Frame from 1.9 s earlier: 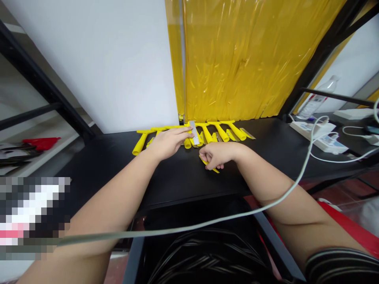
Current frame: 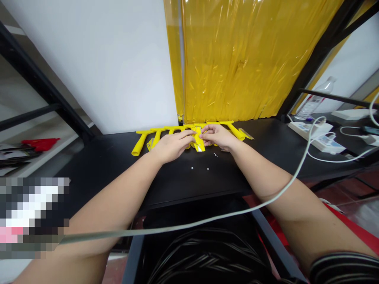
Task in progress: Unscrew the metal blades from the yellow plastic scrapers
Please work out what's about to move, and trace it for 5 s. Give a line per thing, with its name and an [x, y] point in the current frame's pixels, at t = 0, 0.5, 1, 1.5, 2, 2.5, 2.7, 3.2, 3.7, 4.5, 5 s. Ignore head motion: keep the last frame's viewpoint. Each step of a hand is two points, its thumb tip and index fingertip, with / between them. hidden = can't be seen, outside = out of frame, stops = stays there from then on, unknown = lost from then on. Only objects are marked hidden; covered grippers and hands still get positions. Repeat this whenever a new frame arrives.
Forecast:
yellow plastic scraper: [188, 140] [189, 140] [188, 139] [179, 136] [184, 138] [189, 141] [190, 141] [189, 140] [177, 138] [181, 145] [183, 146]
yellow plastic clamp plate: [199, 140] [199, 140] [197, 137] [188, 132] [194, 137] [199, 139] [200, 140] [198, 138] [183, 118] hidden hidden
metal scraper blade: [201, 145] [203, 141] [201, 138] [192, 131] [198, 136] [203, 140] [204, 140] [202, 137] [184, 112] [189, 123] [190, 123]
left hand: [188, 144]/[194, 143] [190, 145]/[195, 146] [187, 143]/[193, 145] [179, 138]/[185, 138] [185, 142]/[191, 143] [188, 145]/[194, 145] [189, 146]/[195, 145] [188, 144]/[195, 146] [185, 129]/[177, 125] [189, 134]/[185, 131] [191, 135]/[185, 131]
right hand: [198, 138]/[202, 133] [196, 138]/[203, 134] [198, 130]/[203, 131] [194, 169]/[190, 171] [199, 135]/[199, 134] [196, 134]/[206, 129] [196, 133]/[206, 129] [214, 141]/[214, 142] [216, 153]/[212, 153] [198, 131]/[203, 127] [198, 133]/[202, 129]

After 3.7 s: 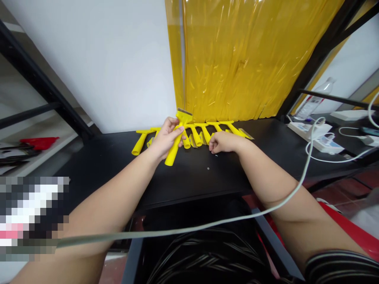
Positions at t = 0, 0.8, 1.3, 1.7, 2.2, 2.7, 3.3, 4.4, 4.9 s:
yellow plastic scraper: [178, 138] [182, 144] [183, 145] [184, 146] [183, 147] [177, 144] stops
metal scraper blade: [185, 112] [190, 122] [191, 123] [192, 123] [193, 126] [187, 125] [183, 122] stops
small screwdriver: [235, 151] [235, 151] [235, 151] [235, 151] [235, 151] [230, 149] [206, 126] [203, 129] [203, 131]
left hand: [185, 129]/[178, 125] [190, 134]/[185, 131] [192, 135]/[186, 131] [192, 136]/[185, 131] [190, 137]/[185, 132] [183, 135]/[179, 130] stops
right hand: [216, 153]/[212, 153] [198, 130]/[203, 127] [198, 133]/[202, 129] [198, 133]/[204, 128] [206, 130]/[210, 125] [222, 148]/[219, 146] [209, 129]/[214, 126] [205, 132]/[211, 129] [205, 133]/[208, 131]

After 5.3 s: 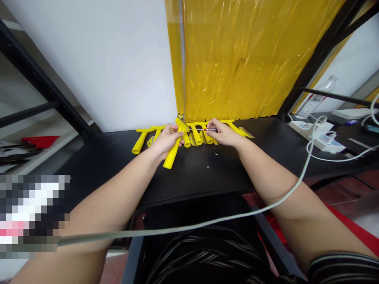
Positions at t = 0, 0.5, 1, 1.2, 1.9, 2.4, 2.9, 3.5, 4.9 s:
yellow plastic scraper: [176, 142] [176, 142] [176, 142] [176, 142] [176, 142] [175, 142] [174, 143] [173, 144] [185, 141]
metal scraper blade: [184, 122] [184, 122] [184, 122] [184, 122] [184, 122] [184, 121] hidden hidden [199, 136]
small screwdriver: [203, 130] [203, 130] [203, 131] [203, 131] [201, 130] [200, 131] [201, 131] [201, 157] [202, 157]
left hand: [183, 133]/[177, 129] [183, 133]/[177, 129] [183, 133]/[177, 129] [183, 133]/[177, 129] [183, 133]/[177, 129] [183, 132]/[178, 128] [185, 134]/[180, 129] [183, 136]/[181, 130] [187, 146]/[192, 145]
right hand: [205, 133]/[207, 129] [206, 131]/[208, 133] [205, 130]/[208, 136] [205, 134]/[206, 130] [203, 131]/[206, 134] [201, 131]/[206, 137] [202, 132]/[204, 138] [207, 159]/[204, 155] [203, 148]/[200, 149]

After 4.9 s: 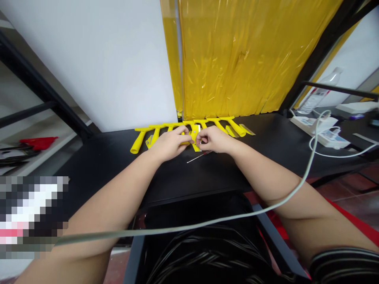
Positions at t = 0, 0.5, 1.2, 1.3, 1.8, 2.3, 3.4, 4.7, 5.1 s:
yellow plastic scraper: [184, 140] [185, 139] [185, 134] [185, 134] [175, 137] [179, 144] [185, 150] [172, 141] [173, 142]
yellow plastic clamp plate: [195, 137] [196, 134] [194, 128] [194, 128] hidden hidden hidden hidden hidden
metal scraper blade: [198, 134] [200, 132] [198, 127] [198, 127] [183, 116] [194, 128] [203, 137] [185, 125] [183, 124]
small screwdriver: [201, 155] [201, 155] [201, 155] [201, 155] [201, 155] [201, 155] [201, 155] [204, 129] [201, 120]
small metal screw: [216, 152] [216, 152] [216, 152] [216, 152] [215, 152] [207, 120] hidden hidden hidden
left hand: [186, 145]/[192, 144] [188, 141]/[193, 142] [187, 139]/[194, 138] [187, 139]/[194, 138] [179, 126]/[175, 123] [187, 135]/[186, 132] [196, 142]/[194, 138] [182, 131]/[179, 131] [180, 131]/[176, 128]
right hand: [202, 147]/[199, 147] [199, 143]/[200, 142] [194, 141]/[200, 130] [196, 138]/[202, 128] [214, 157]/[217, 152] [205, 125]/[208, 123] [194, 138]/[200, 133] [208, 127]/[207, 130] [206, 121]/[209, 118]

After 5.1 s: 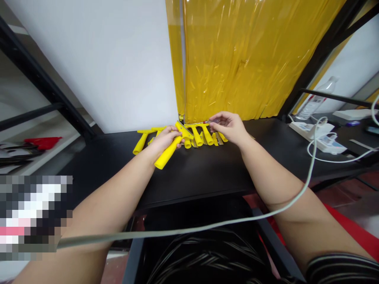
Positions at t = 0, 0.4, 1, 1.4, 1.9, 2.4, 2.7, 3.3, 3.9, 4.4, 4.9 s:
small screwdriver: [203, 124] [202, 125] [202, 126] [199, 127] stops
right hand: [208, 125]/[210, 121] [206, 127]/[206, 124] [206, 130]/[206, 126] [204, 125]/[206, 133] [202, 125]/[205, 135] [198, 133]/[203, 133] [201, 129]/[203, 139] [199, 135]/[201, 131] [202, 131]/[204, 136] [203, 128]/[205, 134] [198, 133]/[201, 138]

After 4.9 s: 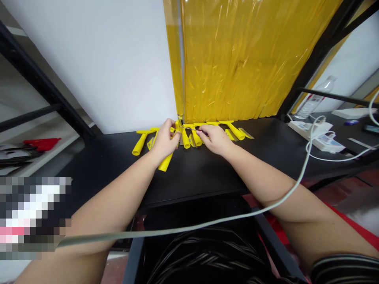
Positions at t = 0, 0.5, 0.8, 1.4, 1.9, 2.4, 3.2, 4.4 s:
yellow plastic scraper: [171, 145] [171, 145] [170, 143] [170, 142] [182, 141] [189, 132] [247, 126] [244, 127]
metal scraper blade: hidden hidden hidden [176, 122] [183, 118] [174, 114] hidden hidden
small screwdriver: [195, 129] [196, 130] [196, 130] [190, 160] [194, 163] stops
left hand: [180, 135]/[176, 129] [179, 134]/[178, 130] [179, 134]/[178, 128] [173, 128]/[169, 126] [183, 125]/[173, 123] [183, 126]/[168, 120] [180, 134]/[177, 129] [181, 136]/[179, 131]
right hand: [197, 133]/[199, 138] [194, 130]/[205, 138] [195, 130]/[203, 137] [198, 163]/[196, 161] [185, 151]/[186, 144] [191, 145]/[193, 135] [246, 126]/[248, 126] [246, 126]/[247, 125]

